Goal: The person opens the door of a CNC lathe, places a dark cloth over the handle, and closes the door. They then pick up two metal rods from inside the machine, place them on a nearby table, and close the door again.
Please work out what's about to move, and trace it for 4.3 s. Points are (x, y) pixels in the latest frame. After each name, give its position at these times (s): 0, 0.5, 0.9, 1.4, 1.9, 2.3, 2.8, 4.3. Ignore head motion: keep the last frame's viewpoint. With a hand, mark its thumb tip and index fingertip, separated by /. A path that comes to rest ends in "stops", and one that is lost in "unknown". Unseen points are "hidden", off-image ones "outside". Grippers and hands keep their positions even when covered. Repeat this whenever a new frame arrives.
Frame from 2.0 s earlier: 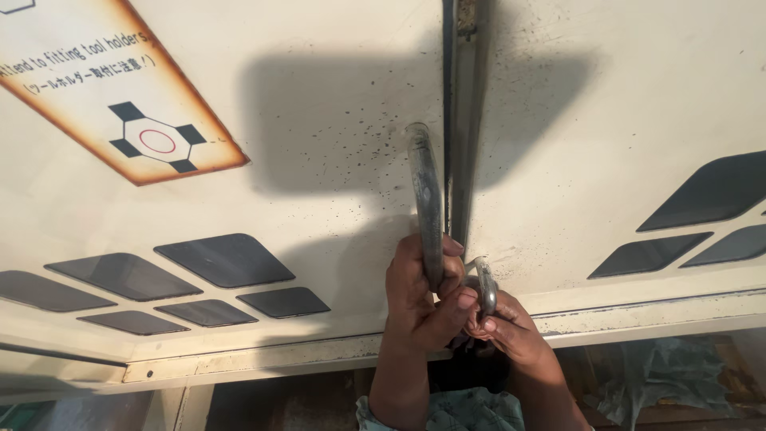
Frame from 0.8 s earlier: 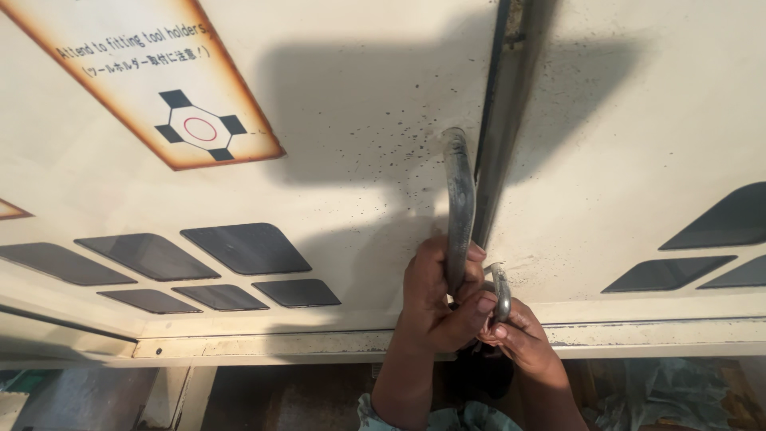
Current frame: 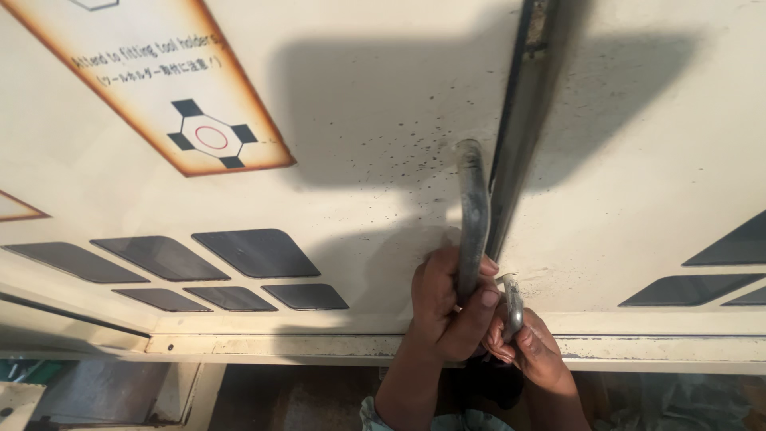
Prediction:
left hand: (492, 285)/(485, 266) (492, 291)/(486, 263) (498, 301)/(484, 263) (499, 307)/(483, 265) (499, 311)/(482, 267) (497, 311)/(481, 268) (499, 307)/(483, 265) (491, 292)/(480, 265)
right hand: (534, 330)/(497, 340) (521, 341)/(498, 343) (522, 346)/(497, 343) (508, 346)/(493, 342) (506, 344)/(488, 335) (505, 345)/(490, 336) (505, 346)/(489, 334) (489, 336)/(511, 309)

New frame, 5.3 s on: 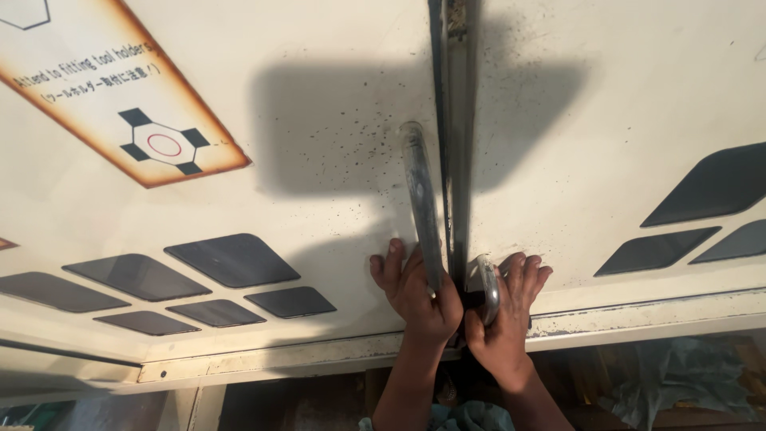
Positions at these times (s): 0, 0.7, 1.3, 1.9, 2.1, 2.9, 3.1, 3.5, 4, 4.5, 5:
left hand: (442, 268)/(435, 258) (453, 274)/(443, 260) (456, 279)/(435, 258) (456, 281)/(426, 249) (471, 284)/(443, 251) (471, 292)/(448, 257) (470, 288)/(453, 257) (474, 286)/(449, 257) (491, 302)/(488, 297) (486, 296)/(487, 296) (487, 295)/(483, 301)
right hand: (476, 309)/(496, 265) (477, 309)/(497, 269) (475, 318)/(494, 285) (478, 335)/(472, 317) (480, 327)/(475, 314) (485, 324)/(474, 307) (485, 320)/(473, 309) (482, 321)/(471, 308) (478, 318)/(472, 309) (476, 318)/(471, 295) (475, 319)/(475, 293)

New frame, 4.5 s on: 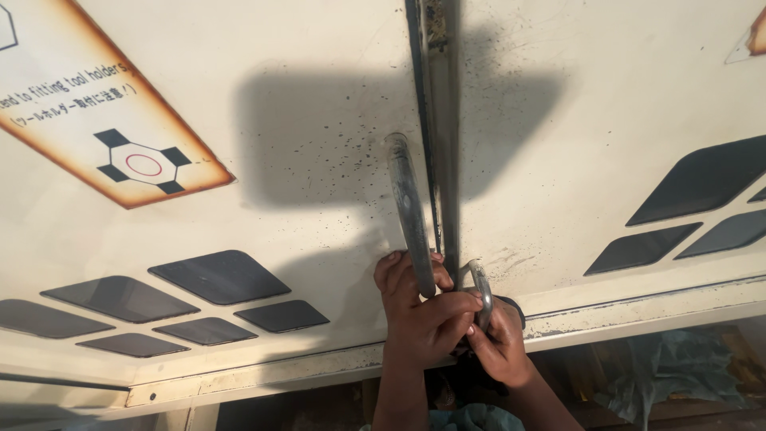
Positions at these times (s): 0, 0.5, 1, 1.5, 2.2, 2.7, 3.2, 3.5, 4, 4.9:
left hand: (475, 303)/(475, 303) (477, 302)/(472, 308) (481, 304)/(469, 311) (484, 312)/(476, 307) (483, 307)/(472, 313) (482, 306)/(467, 311) (484, 317)/(471, 309) (480, 312)/(472, 309) stops
right hand: (468, 325)/(462, 302) (468, 326)/(466, 299) (467, 326)/(462, 313) (467, 325)/(465, 303) (466, 325)/(464, 311) (467, 324)/(461, 308) (467, 326)/(467, 311) (466, 326)/(465, 309) (465, 326)/(463, 305) (479, 330)/(479, 306)

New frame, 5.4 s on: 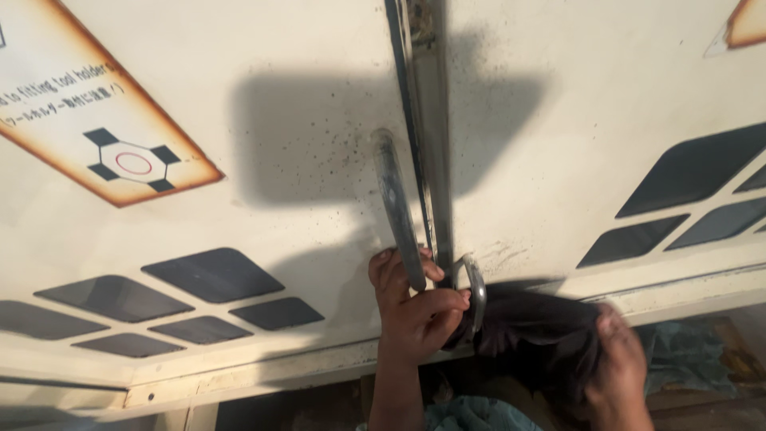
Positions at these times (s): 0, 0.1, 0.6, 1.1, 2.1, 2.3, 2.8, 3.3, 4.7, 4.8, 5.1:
cream sliding lathe door with long metal handle: (218, 218) (224, 217) (232, 212) (252, 212) (97, 321) (59, 329) (166, 335) stops
dark cloth: (539, 335) (539, 317) (501, 329) (533, 394) (566, 309) (490, 300) (472, 361) (447, 363) (501, 358) (505, 360) (508, 353)
left hand: (470, 297)/(463, 309) (470, 300)/(465, 309) (462, 303)/(466, 304) (451, 307)/(445, 308) (258, 334)/(237, 348) (234, 338)/(212, 352) (455, 370)/(411, 314) (324, 404)/(350, 377) (502, 394)/(506, 396) (493, 390)/(492, 410) (469, 361)/(469, 380)
right hand: (597, 321)/(589, 306) (589, 296)/(597, 277) (502, 316)/(501, 290) (554, 342)/(566, 340) (557, 287)/(566, 279) (517, 312)/(517, 277) (504, 319)/(468, 293) (549, 348)/(553, 338) (547, 399)/(546, 387) (561, 384)/(560, 380) (557, 384)/(558, 382)

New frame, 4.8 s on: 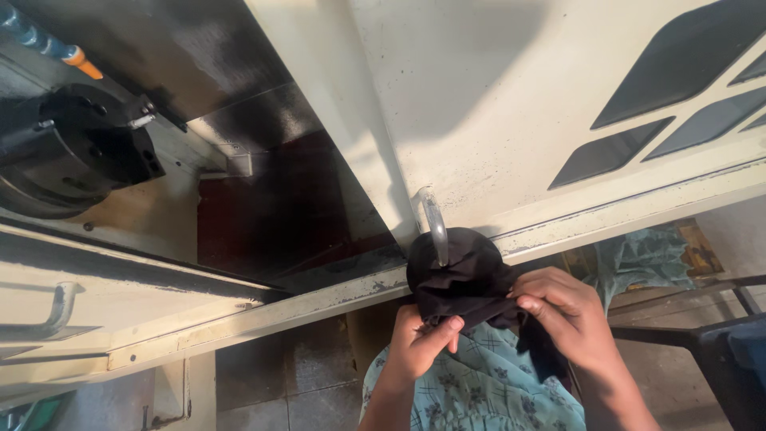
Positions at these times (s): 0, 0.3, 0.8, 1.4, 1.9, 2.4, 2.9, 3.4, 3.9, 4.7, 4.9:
dark cloth: (463, 287) (465, 280) (449, 273) (456, 318) (449, 311) (443, 299) (436, 297) (440, 304) (452, 316) (437, 303) (440, 310)
left hand: (455, 317)/(455, 335) (430, 292)/(432, 310) (437, 301)/(433, 297) (453, 320)/(459, 302) (459, 309)/(469, 292) (444, 277)/(452, 261) (443, 279)/(432, 253) (476, 275)/(460, 248) (500, 287)/(483, 254) (428, 276)/(438, 265) (442, 283)/(444, 278)
right hand: (522, 304)/(522, 301) (516, 305)/(518, 303) (459, 321)/(468, 306) outside/(474, 428) (490, 317)/(458, 277) (456, 338)/(444, 331) (523, 321)/(493, 284) (537, 377)/(463, 293) (570, 304)/(508, 231) (448, 362)/(441, 305) (449, 333)/(441, 315)

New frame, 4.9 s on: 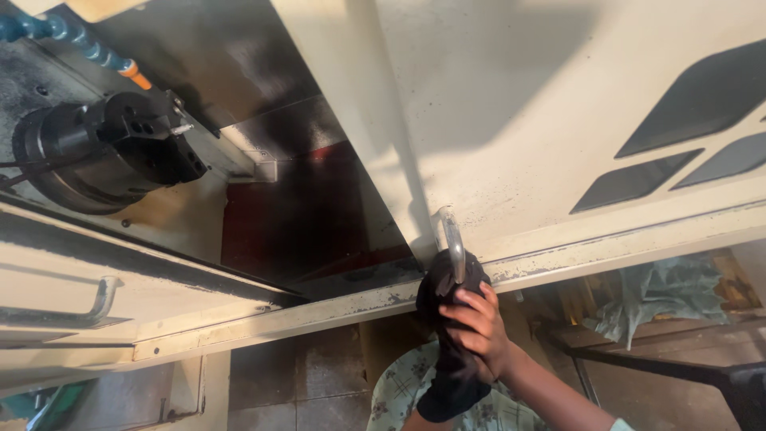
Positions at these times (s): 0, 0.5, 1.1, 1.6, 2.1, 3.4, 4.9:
cream sliding lathe door with long metal handle: (69, 293) (69, 293) (69, 293) outside (10, 239) (153, 207) (160, 207)
dark cloth: (452, 326) (454, 340) (446, 309) stops
left hand: (456, 298)/(458, 293) (445, 300)/(446, 298) (128, 403)/(99, 376) (57, 311)/(62, 296) (255, 273)/(240, 257) (389, 269)/(347, 226) (394, 275)/(344, 223)
right hand: (461, 350)/(453, 331) (459, 365)/(467, 352) (507, 301)/(474, 281) (461, 268)/(447, 269) (459, 273)/(445, 274) (445, 292)/(444, 293) (454, 288)/(441, 293)

